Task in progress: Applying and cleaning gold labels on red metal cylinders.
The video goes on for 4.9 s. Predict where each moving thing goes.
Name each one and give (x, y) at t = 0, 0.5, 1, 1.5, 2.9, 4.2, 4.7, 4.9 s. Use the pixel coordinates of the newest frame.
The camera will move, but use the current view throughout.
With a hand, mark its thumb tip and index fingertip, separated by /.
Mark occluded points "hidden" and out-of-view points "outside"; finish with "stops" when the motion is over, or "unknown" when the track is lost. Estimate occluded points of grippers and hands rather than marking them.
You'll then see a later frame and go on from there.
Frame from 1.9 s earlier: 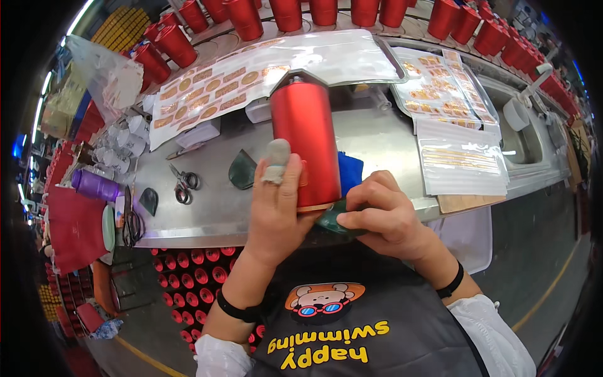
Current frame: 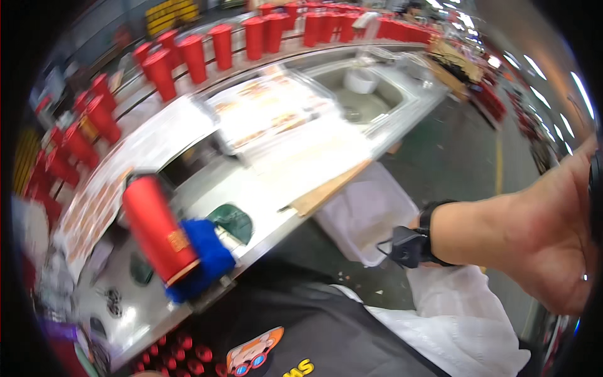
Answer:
left hand: (149, 376)/(123, 338) (236, 229)/(238, 212) (211, 234)/(211, 219) unknown

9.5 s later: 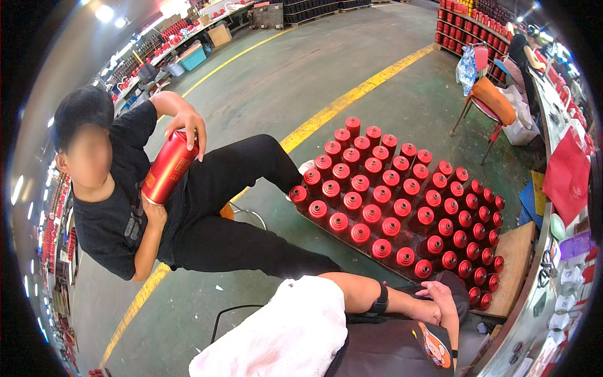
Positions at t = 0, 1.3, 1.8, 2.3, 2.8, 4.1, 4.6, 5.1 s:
red metal cylinder with large gold characters: (170, 168) (170, 168) (170, 168) (170, 168) (170, 168) (410, 235) (405, 233) (449, 226)
left hand: (432, 329)/(431, 331) (428, 340)/(426, 340) (433, 344)/(428, 347) (414, 260)/(413, 264) (403, 242)/(401, 240) (405, 243)/(410, 231) (406, 233)/(407, 224) (442, 214)/(444, 208)
right hand: (428, 284)/(422, 284) (438, 295)/(435, 290) (445, 318)/(444, 312) (447, 351)/(449, 344) (436, 360)/(439, 355) (429, 360)/(431, 355) (428, 360)/(429, 355) (446, 329)/(455, 320)

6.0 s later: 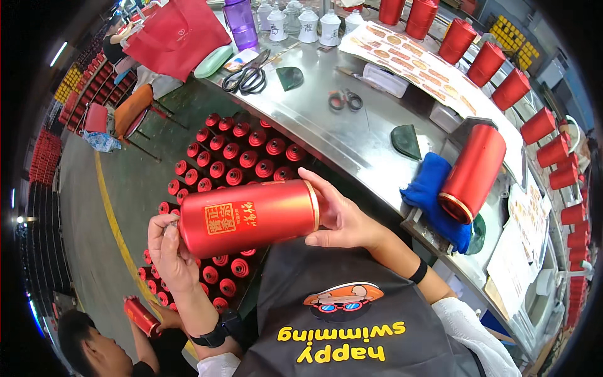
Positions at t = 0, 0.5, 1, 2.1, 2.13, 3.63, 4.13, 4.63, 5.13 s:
red metal cylinder with large gold characters: (249, 218) (252, 221) (257, 216) (269, 214) (269, 213) (270, 216) (272, 216) (276, 211) (275, 212)
left hand: (168, 228)/(171, 220) (166, 224)/(173, 213) (175, 217)/(181, 204) (184, 209)/(194, 203) (184, 209)/(194, 203) (184, 206)/(195, 202) (187, 204)/(200, 200) (195, 205)/(203, 198) (191, 207)/(203, 201)
right hand: (309, 245)/(300, 170) (318, 247)/(302, 177) (330, 214)/(304, 181) (329, 201)/(308, 198) (330, 201)/(309, 198) (330, 203)/(310, 201) (335, 198)/(309, 192) (338, 191)/(314, 203) (338, 193)/(314, 205)

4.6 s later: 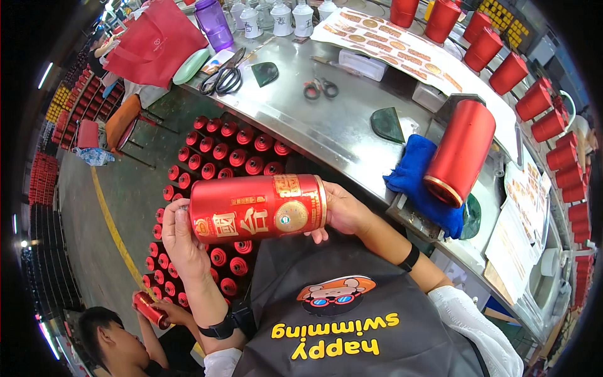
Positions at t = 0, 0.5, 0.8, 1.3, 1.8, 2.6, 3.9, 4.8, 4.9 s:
red metal cylinder with large gold characters: (258, 208) (257, 209) (253, 207) (246, 197) (244, 198) (240, 202) (237, 214) (244, 210) (244, 210)
left hand: (178, 209)/(185, 201) (175, 211)/(186, 204) (167, 212)/(185, 196) (157, 217)/(172, 201) (159, 215)/(174, 202) (159, 213)/(176, 200) (162, 209)/(175, 202) (166, 203)/(179, 196) (166, 203)/(179, 196)
right hand: (317, 183)/(296, 196) (318, 184)/(296, 199) (314, 181)/(288, 189) (320, 177)/(300, 155) (313, 194)/(306, 157) (314, 143)/(315, 139) (333, 135)/(331, 128) (318, 200)/(321, 195) (317, 199)/(321, 195)

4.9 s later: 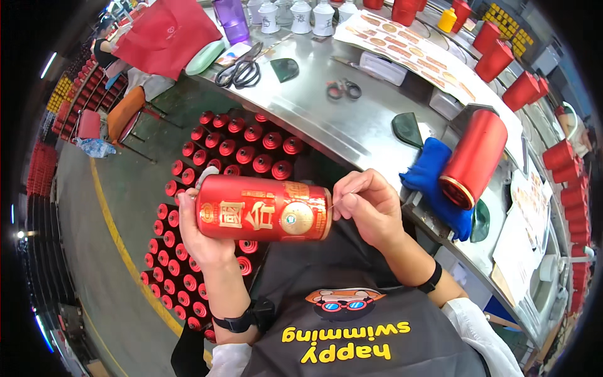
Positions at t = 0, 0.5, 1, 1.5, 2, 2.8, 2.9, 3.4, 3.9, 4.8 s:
red metal cylinder with large gold characters: (264, 208) (262, 209) (261, 209) (261, 210) (262, 210) (261, 210) (261, 208) (252, 201) stops
thin needle-like pick: (334, 205) (332, 201) (332, 201) (332, 203) (332, 204) (375, 132) (376, 113) hidden hidden hidden
left hand: (179, 198)/(194, 191) (179, 194)/(196, 190) (181, 193)/(196, 188) (183, 193)/(197, 189) (182, 196)/(195, 191) (181, 198)/(195, 194) (181, 196)/(196, 192) (173, 196)/(189, 189) (167, 208)/(180, 200) (165, 206)/(181, 195)
right hand: (347, 199)/(351, 195) (345, 198)/(349, 195) (342, 199)/(348, 196) (342, 199)/(346, 198) (342, 201)/(345, 199) (374, 149)/(372, 140) (380, 126)/(379, 117) (328, 184)/(316, 157) (319, 206)/(308, 168) (321, 216)/(316, 169)

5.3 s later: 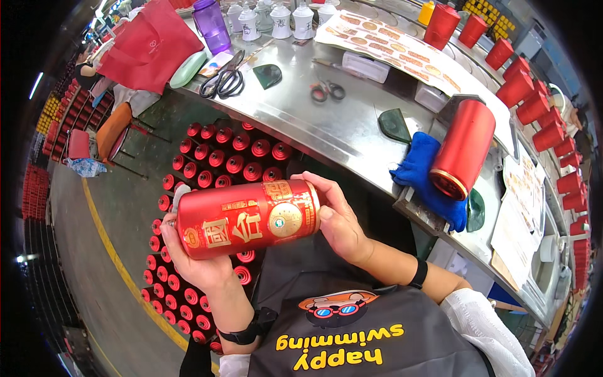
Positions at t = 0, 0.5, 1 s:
left hand: (160, 231)/(172, 216) (168, 220)/(181, 208) (168, 212)/(182, 192)
right hand: (318, 209)/(303, 175) (318, 189)/(301, 182) (320, 190)/(300, 179)

